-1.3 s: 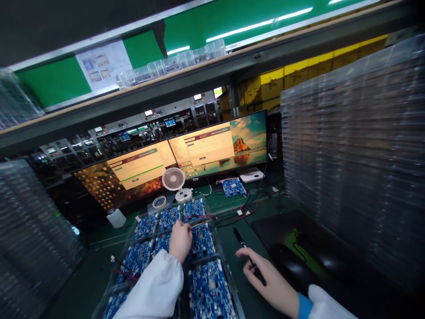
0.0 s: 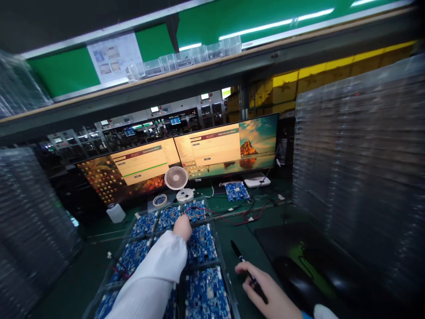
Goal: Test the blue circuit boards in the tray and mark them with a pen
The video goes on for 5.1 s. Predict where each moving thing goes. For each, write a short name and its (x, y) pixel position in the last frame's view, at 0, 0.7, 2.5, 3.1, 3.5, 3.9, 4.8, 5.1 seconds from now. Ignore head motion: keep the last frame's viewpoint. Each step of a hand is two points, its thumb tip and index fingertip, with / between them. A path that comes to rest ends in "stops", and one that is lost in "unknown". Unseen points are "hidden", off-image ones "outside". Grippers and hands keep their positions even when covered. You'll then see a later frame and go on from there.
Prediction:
black marker pen: (250, 273) (257, 260) (250, 272) (229, 272) (207, 272) (171, 286) (169, 293) (176, 288)
test cable with yellow wire: (198, 222) (211, 246) hidden (265, 290) stops
black pen cap: (235, 248) (246, 238) (243, 246) (217, 279) (194, 307) outside outside outside
left hand: (187, 227)/(187, 220) (205, 257)/(209, 247) unknown
right hand: (244, 282)/(236, 270) (249, 269)/(243, 255) (252, 281)/(238, 263) unknown

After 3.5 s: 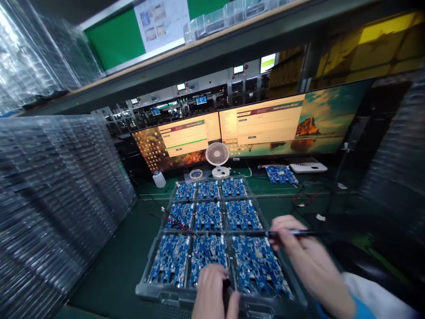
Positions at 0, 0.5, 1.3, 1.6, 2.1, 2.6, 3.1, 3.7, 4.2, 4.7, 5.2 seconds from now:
black marker pen: (286, 234) (227, 241) (225, 246) (238, 242) (262, 280) (303, 250) (287, 255) (291, 268) (281, 267) (272, 267) (267, 269)
red and black test cable: (177, 222) (177, 222) (177, 222) (177, 222) (177, 222) (178, 224) (181, 217) (182, 222) (179, 226) (175, 232) (180, 227)
clear tray of blue circuit boards: (208, 218) (208, 218) (208, 218) (208, 218) (208, 218) (208, 218) (208, 218) (208, 218) (208, 218) (203, 219) (198, 220)
black pen cap: (246, 262) (218, 281) (218, 283) (207, 265) (243, 299) (288, 226) (276, 229) (273, 236) (264, 239) (255, 242) (249, 244)
right hand: (281, 224)/(277, 232) (219, 238)/(221, 243) (218, 244)/(220, 248) (230, 236)/(232, 244) (248, 288)/(247, 288) (293, 250)/(283, 243) (281, 263)/(272, 250) (286, 270)/(276, 262) unknown

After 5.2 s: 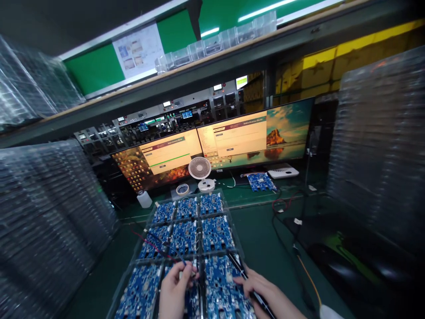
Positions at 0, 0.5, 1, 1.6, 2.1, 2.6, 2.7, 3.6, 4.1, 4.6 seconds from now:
black marker pen: (251, 286) (256, 267) (245, 266) stops
red and black test cable: (161, 253) (178, 223) (180, 222) (180, 222) (181, 222) (173, 215) (173, 215) (172, 214) (172, 214) (165, 224)
black pen cap: (233, 261) (249, 241) (238, 242) stops
left hand: (192, 264)/(193, 266) (209, 230)/(208, 237) (210, 231)/(210, 236) (210, 231)/(211, 234) (211, 233)/(212, 236) (193, 220)/(195, 218) (193, 220)/(195, 217) (191, 220)/(194, 219) (192, 221)/(193, 217) (191, 223)/(187, 220)
right hand: (254, 303)/(244, 297) (250, 294)/(243, 269) (238, 293)/(236, 269) (238, 292)/(236, 270) (238, 292)/(233, 268) stops

